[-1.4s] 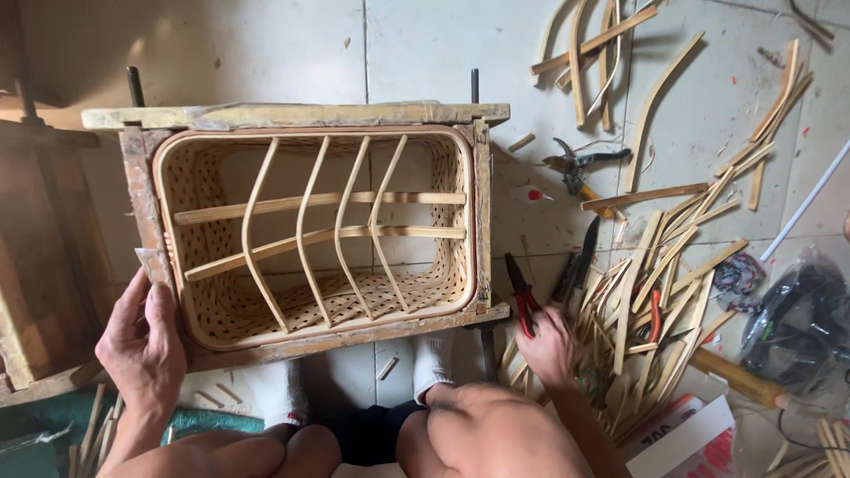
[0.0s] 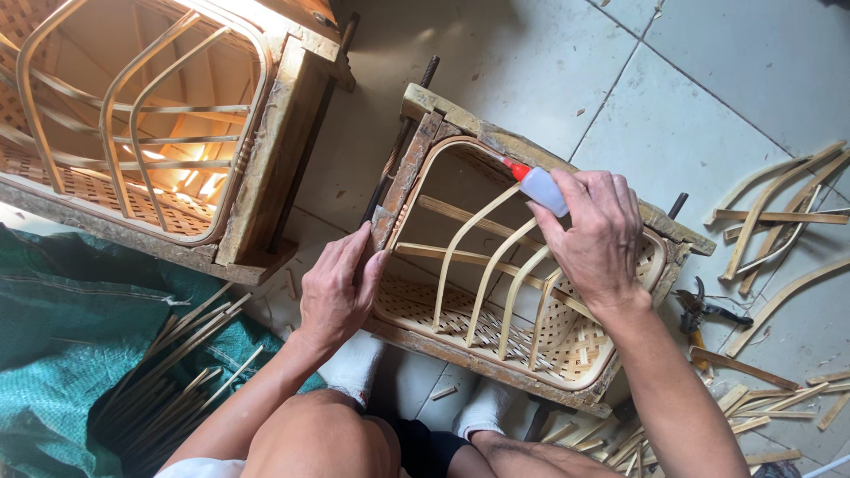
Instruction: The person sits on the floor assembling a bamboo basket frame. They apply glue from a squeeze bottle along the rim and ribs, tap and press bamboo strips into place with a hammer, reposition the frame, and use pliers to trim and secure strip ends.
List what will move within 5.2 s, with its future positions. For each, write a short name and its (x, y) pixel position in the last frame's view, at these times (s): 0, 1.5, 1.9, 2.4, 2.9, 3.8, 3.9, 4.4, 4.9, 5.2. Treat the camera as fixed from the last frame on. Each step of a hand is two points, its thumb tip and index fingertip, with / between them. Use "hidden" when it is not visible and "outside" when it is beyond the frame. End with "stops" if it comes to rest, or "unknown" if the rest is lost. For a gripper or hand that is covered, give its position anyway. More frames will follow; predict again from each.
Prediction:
woven bamboo basket in wooden clamp frame: (515, 263) (512, 262) (510, 266) (504, 264) (506, 264) (495, 263) (493, 263) (482, 263) stops
glue squeeze bottle with red nozzle: (541, 189) (576, 209) (598, 223) (609, 229) (624, 238) (673, 272) (680, 277) (628, 344) (611, 338) (597, 371)
left hand: (382, 255)/(368, 223) (381, 258)/(367, 224) (378, 259)/(365, 228) (376, 258)/(364, 229) (375, 259)/(363, 229) (361, 258)/(351, 229) (359, 257)/(348, 231) (370, 270)/(344, 232) stops
right hand: (533, 212)/(554, 175) (574, 228)/(593, 199) (591, 242)/(616, 213) (606, 245)/(629, 221) (622, 255)/(645, 231) (676, 284)/(700, 267) (683, 290)/(708, 272) (638, 360)/(626, 354) (631, 349)/(613, 347) (616, 382)/(598, 379)

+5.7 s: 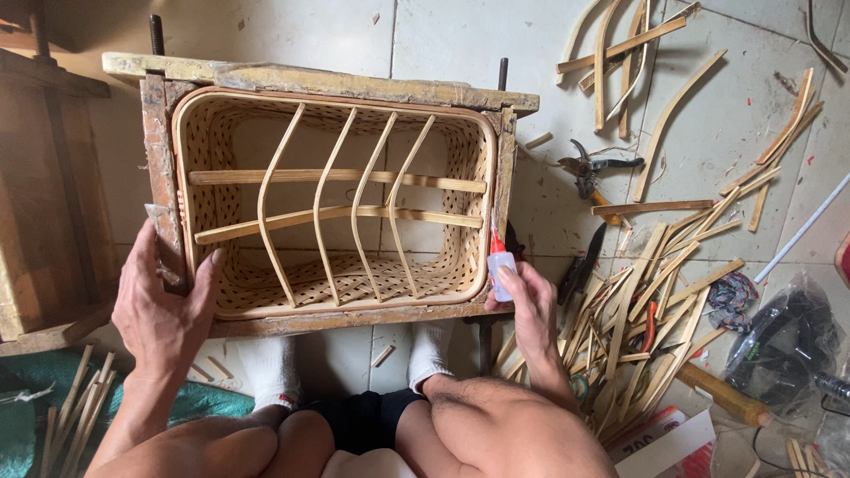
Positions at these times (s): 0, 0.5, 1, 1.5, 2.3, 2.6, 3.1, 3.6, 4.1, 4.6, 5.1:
woven bamboo basket in wooden clamp frame: (335, 204) (332, 204) (331, 203) (332, 203) (375, 157) (376, 155) (377, 154) (379, 153) (377, 151) (375, 145) (372, 143)
glue squeeze bottle with red nozzle: (501, 271) (500, 290) (499, 289) (498, 326) (485, 309) (483, 311) (488, 307) (445, 292) (445, 290) (415, 279) (409, 278)
left hand: (216, 259)/(147, 224) (216, 262)/(157, 226) (216, 261)/(159, 227) (203, 264)/(155, 228) (227, 163)/(182, 110) (225, 160)/(182, 111) (230, 167)/(183, 110) (218, 225)/(135, 168) (212, 219)/(141, 176) (220, 224)/(147, 173) (225, 226)/(153, 173)
right hand: (507, 271)/(497, 275) (504, 290)/(497, 297) (503, 288)/(495, 298) (501, 325)/(491, 335) (481, 320)/(489, 287) (482, 323)/(490, 291) (483, 319)/(489, 288) (450, 305)/(450, 274) (449, 302)/(449, 273) (413, 293)/(418, 263) (409, 289)/(413, 265)

